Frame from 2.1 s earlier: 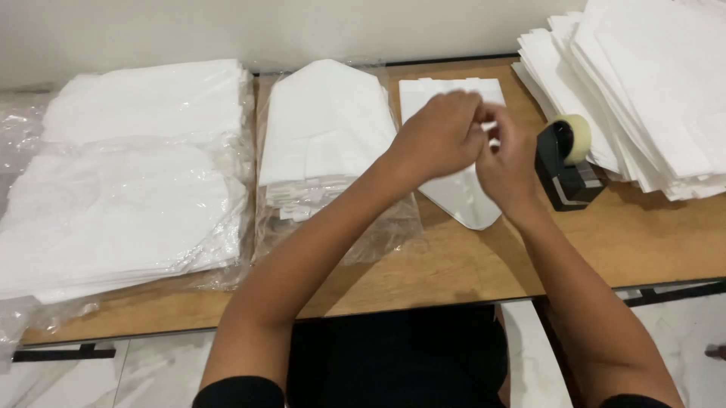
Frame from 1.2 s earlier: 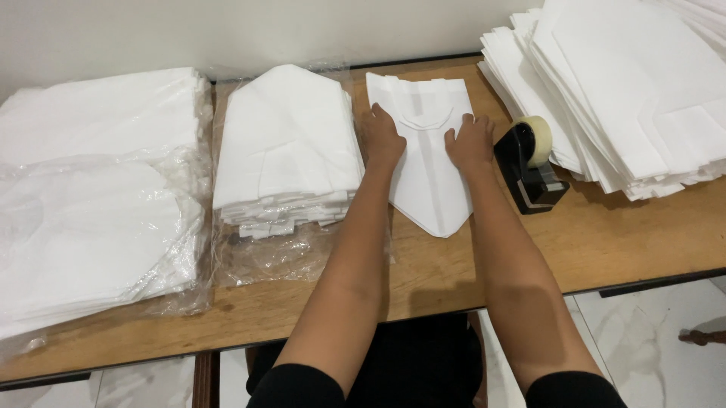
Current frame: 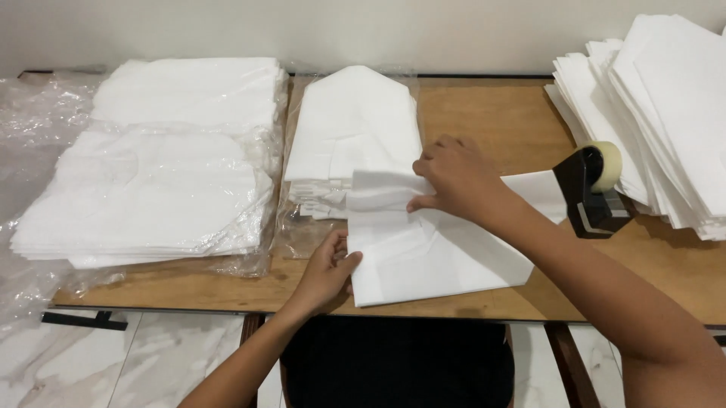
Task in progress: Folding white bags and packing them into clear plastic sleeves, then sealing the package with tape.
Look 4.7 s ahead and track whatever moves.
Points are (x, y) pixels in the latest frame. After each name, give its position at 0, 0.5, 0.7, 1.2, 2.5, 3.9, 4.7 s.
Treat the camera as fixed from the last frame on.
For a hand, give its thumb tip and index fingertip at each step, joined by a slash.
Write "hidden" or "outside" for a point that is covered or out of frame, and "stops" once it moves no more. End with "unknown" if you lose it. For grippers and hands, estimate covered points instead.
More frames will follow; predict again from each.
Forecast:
white fabric bag: (448, 244) (451, 246) (452, 257) (452, 259) (444, 256) stops
left hand: (359, 253)/(359, 237) (339, 248)/(353, 242) (358, 258)/(334, 231) (361, 274)/(366, 256) (366, 283)/(365, 253) (366, 282)/(365, 253) (377, 304)/(355, 227)
right hand: (414, 210)/(423, 179) (400, 287)/(373, 255) (385, 305)/(382, 252) (384, 297)/(367, 252) (435, 262)/(447, 221) (486, 255)/(496, 219) (472, 264)/(471, 251)

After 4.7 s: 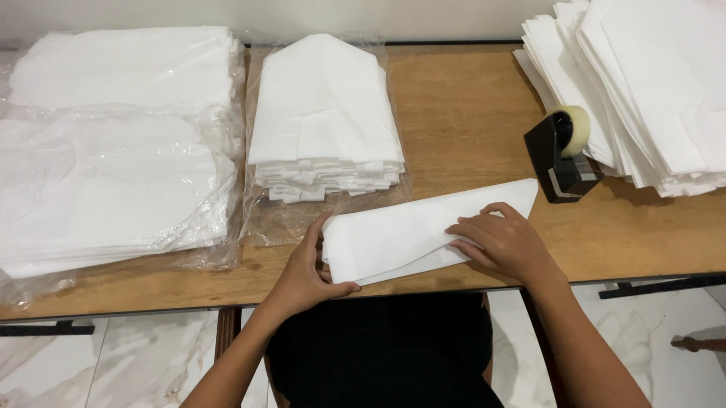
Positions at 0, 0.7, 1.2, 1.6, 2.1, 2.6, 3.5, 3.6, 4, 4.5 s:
white fabric bag: (427, 233) (433, 224) (436, 230) (438, 228) (411, 212) (411, 213) (420, 220) (412, 222) stops
left hand: (359, 292)/(330, 212) (358, 292)/(328, 220) (329, 238)/(320, 218) (339, 254)/(354, 222) (344, 254)/(329, 203) (349, 265)/(341, 217) (354, 274)/(339, 211) (352, 272)/(336, 208) (351, 275)/(334, 208) (348, 274)/(330, 207)
right hand: (452, 242)/(451, 229) (407, 244)/(394, 221) (418, 261)/(376, 230) (422, 267)/(375, 235) (416, 238)/(418, 191) (405, 231)/(430, 186) (384, 270)/(373, 230) (417, 236)/(418, 198) (439, 220)/(437, 186) (483, 207)/(499, 181)

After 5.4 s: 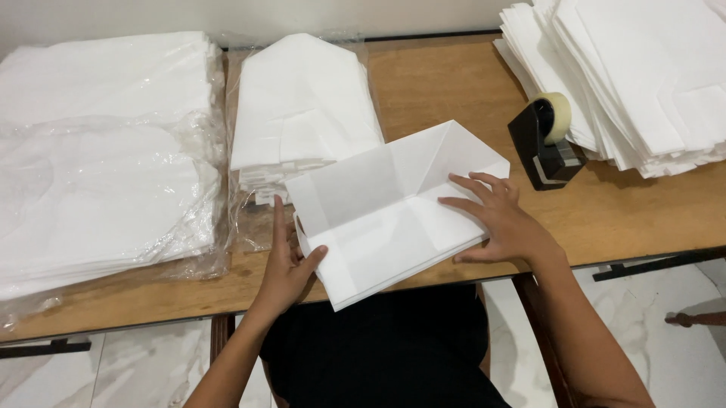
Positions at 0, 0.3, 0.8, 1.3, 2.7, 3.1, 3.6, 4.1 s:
white fabric bag: (397, 207) (404, 215) (393, 225) (396, 223) (398, 225) (401, 218) (395, 219) (399, 224)
left hand: (322, 248)/(276, 198) (314, 244)/(295, 204) (317, 239)/(304, 233) (326, 252)/(321, 220) (338, 269)/(320, 223) (339, 268)/(320, 222) (333, 268)/(317, 221) (332, 263)/(322, 219)
right hand: (450, 267)/(440, 203) (464, 206)/(462, 206) (385, 265)/(372, 239) (371, 262)/(354, 224) (451, 207)/(437, 188) (366, 295)/(353, 239) (439, 232)/(409, 228) (462, 267)/(450, 214)

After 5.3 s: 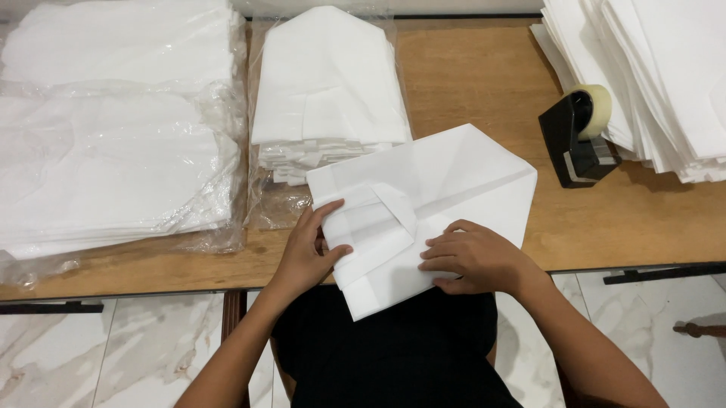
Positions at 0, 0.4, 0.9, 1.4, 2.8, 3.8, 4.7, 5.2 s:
white fabric bag: (420, 212) (420, 213) (427, 212) (426, 224) (418, 217) (415, 218) (415, 223) (413, 195)
left hand: (349, 249)/(341, 202) (348, 248)/(341, 202) (363, 327)/(348, 206) (330, 225)/(309, 188) (339, 237)/(332, 199) (341, 236)/(332, 195) (333, 236)/(287, 187) (334, 245)/(329, 230)
right hand: (435, 282)/(424, 268) (430, 276)/(424, 270) (426, 224)/(420, 219) (386, 269)/(376, 255) (435, 205)/(447, 161) (475, 197)/(489, 159) (472, 213)/(504, 154) (466, 222)/(461, 194)

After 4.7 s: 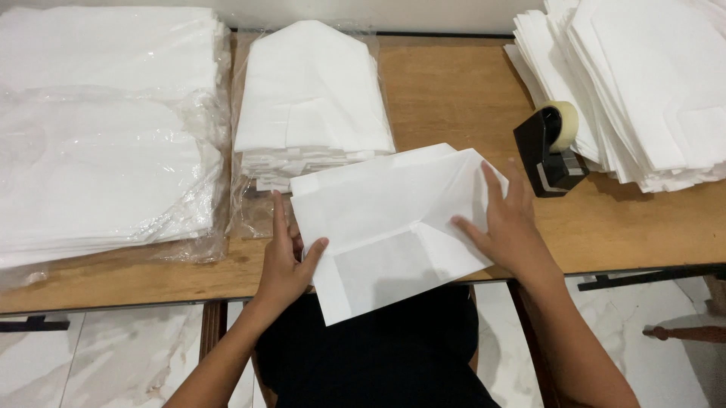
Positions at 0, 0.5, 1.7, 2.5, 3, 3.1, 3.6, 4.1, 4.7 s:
white fabric bag: (399, 229) (397, 202) (386, 198) (355, 238) (337, 260) (344, 257) (382, 261) (387, 246) (387, 254)
left hand: (318, 242)/(272, 194) (319, 251)/(314, 236) (398, 237)/(393, 215) (257, 254)/(249, 230) (413, 283)/(417, 237) (406, 275)/(397, 231) (321, 283)/(288, 241) (345, 270)/(357, 263) (342, 257)/(340, 245)
right hand: (453, 220)/(483, 163) (448, 228)/(443, 200) (409, 286)/(414, 205) (494, 231)/(455, 215) (426, 273)/(387, 268) (435, 272)/(388, 265) (464, 281)/(420, 257) (456, 264)/(415, 242) (392, 264)/(366, 243)

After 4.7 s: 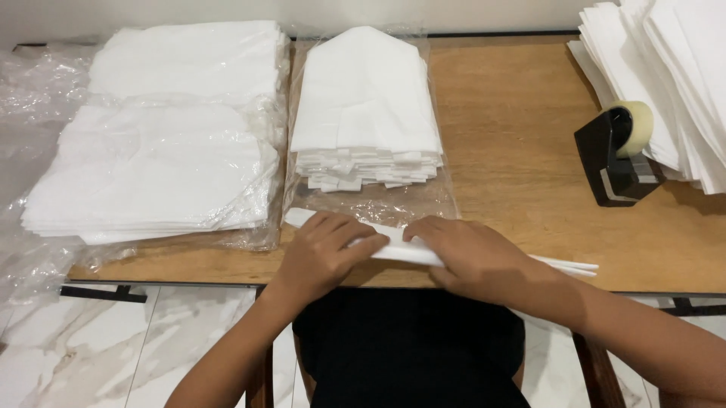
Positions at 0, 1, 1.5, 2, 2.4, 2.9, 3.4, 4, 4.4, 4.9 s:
white fabric bag: (425, 250) (419, 300) (380, 254) (386, 236) (372, 227) (376, 225) (373, 212) (371, 194) (372, 186) (372, 176)
left hand: (381, 250)/(380, 239) (357, 166)/(362, 174) (374, 188)/(360, 209) (371, 218)/(356, 160) (321, 199)/(312, 180) (334, 208)/(308, 193) (336, 211)/(305, 190) (339, 214)/(307, 190) (333, 211)/(305, 194) (332, 202)/(305, 192)
right hand: (430, 260)/(405, 239) (391, 247)/(354, 221) (386, 208)/(394, 150) (395, 205)/(406, 136) (414, 200)/(432, 164) (426, 199)/(440, 178) (419, 216)/(438, 186) (420, 220)/(444, 185) (418, 221)/(444, 187) (426, 216)/(441, 188)

